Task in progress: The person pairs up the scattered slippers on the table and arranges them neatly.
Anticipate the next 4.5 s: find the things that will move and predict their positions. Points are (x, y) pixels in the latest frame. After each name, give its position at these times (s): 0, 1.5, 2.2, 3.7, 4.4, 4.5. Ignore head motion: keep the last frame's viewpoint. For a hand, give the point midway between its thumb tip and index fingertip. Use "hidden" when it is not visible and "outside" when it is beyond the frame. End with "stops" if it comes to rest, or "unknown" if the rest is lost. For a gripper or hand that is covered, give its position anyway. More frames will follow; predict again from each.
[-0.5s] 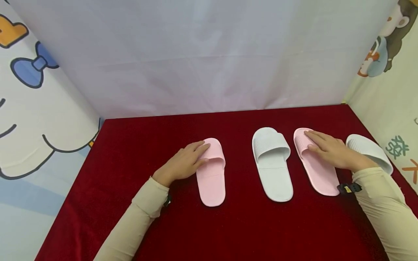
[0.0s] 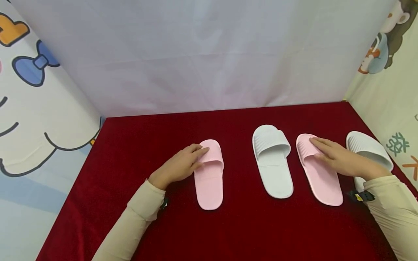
pink slipper: (209, 175) (202, 183) (202, 184) (203, 187) stops
pink slipper: (319, 170) (314, 177) (304, 180) (268, 183) (251, 185) (248, 186)
left hand: (204, 155) (197, 162) (196, 163) (198, 166) stops
right hand: (304, 147) (306, 156) (296, 158) (259, 160) (243, 161) (240, 162)

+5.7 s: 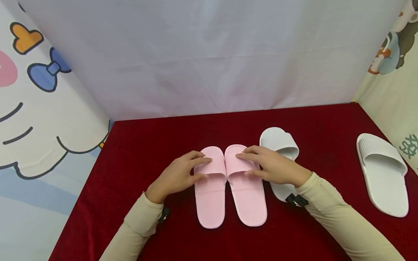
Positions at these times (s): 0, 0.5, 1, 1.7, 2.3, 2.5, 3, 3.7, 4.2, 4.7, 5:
pink slipper: (210, 188) (206, 183) (203, 177) (200, 171) (196, 166) (194, 166) stops
pink slipper: (246, 186) (241, 181) (236, 175) (231, 169) (226, 164) stops
left hand: (207, 167) (203, 163) (200, 158) (197, 152) (193, 148) (192, 148) (191, 149) (190, 149) (190, 149) (199, 150) (227, 152)
right hand: (238, 163) (233, 160) (229, 155) (224, 149) (218, 148) (216, 147) (215, 148) (212, 148) (215, 147) (269, 143) (311, 142)

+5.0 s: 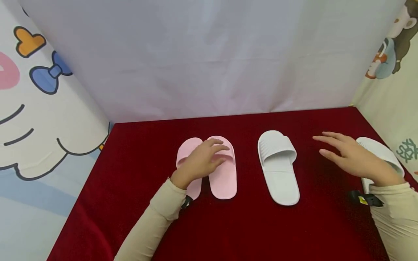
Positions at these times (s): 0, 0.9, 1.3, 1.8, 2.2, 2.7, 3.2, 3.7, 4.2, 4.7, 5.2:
white slipper: (279, 167) (279, 168) (279, 170) (275, 186) (271, 199) (266, 206) (260, 208) (260, 208) (260, 209) (261, 209) (263, 210)
white slipper: (382, 178) (380, 178) (379, 180) (377, 184) (374, 190) (372, 192) (369, 193) (358, 194) (347, 197) (338, 199) (334, 201)
left hand: (225, 155) (279, 153) (277, 151) (272, 165) (268, 176) (257, 180) (252, 182) (253, 183) (254, 184) (256, 183) (257, 182)
right hand: (309, 145) (358, 149) (356, 149) (355, 154) (351, 162) (350, 164) (351, 167) (344, 167) (332, 169) (323, 171) (319, 172)

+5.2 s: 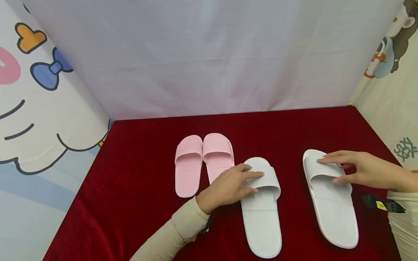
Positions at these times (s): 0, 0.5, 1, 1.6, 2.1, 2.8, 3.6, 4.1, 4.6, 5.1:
white slipper: (261, 207) (261, 207) (262, 207) (261, 208) (261, 210) (258, 208) (258, 205) (258, 201) (257, 195) (256, 189)
white slipper: (331, 199) (321, 202) (312, 206) (304, 209) (303, 209) (300, 208) (300, 208) (299, 204) (297, 198) (295, 191)
left hand: (255, 180) (255, 180) (255, 180) (255, 182) (254, 183) (253, 181) (255, 179) (255, 177) (254, 171) (252, 166)
right hand: (316, 171) (305, 173) (296, 177) (288, 181) (287, 183) (285, 181) (286, 180) (285, 178) (284, 173) (283, 167)

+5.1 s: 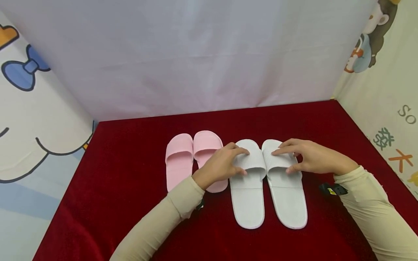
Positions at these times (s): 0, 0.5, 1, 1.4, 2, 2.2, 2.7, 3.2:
white slipper: (248, 184) (248, 179) (247, 176) (247, 171) (246, 166) (245, 165) (243, 160) (241, 161)
white slipper: (285, 184) (284, 178) (283, 175) (282, 171) (280, 166) (278, 164) (276, 159) (274, 159)
left hand: (243, 162) (243, 158) (242, 155) (242, 152) (240, 146) (239, 145) (237, 141) (236, 142)
right hand: (273, 161) (272, 157) (271, 153) (270, 150) (268, 145) (267, 144) (264, 140) (262, 139)

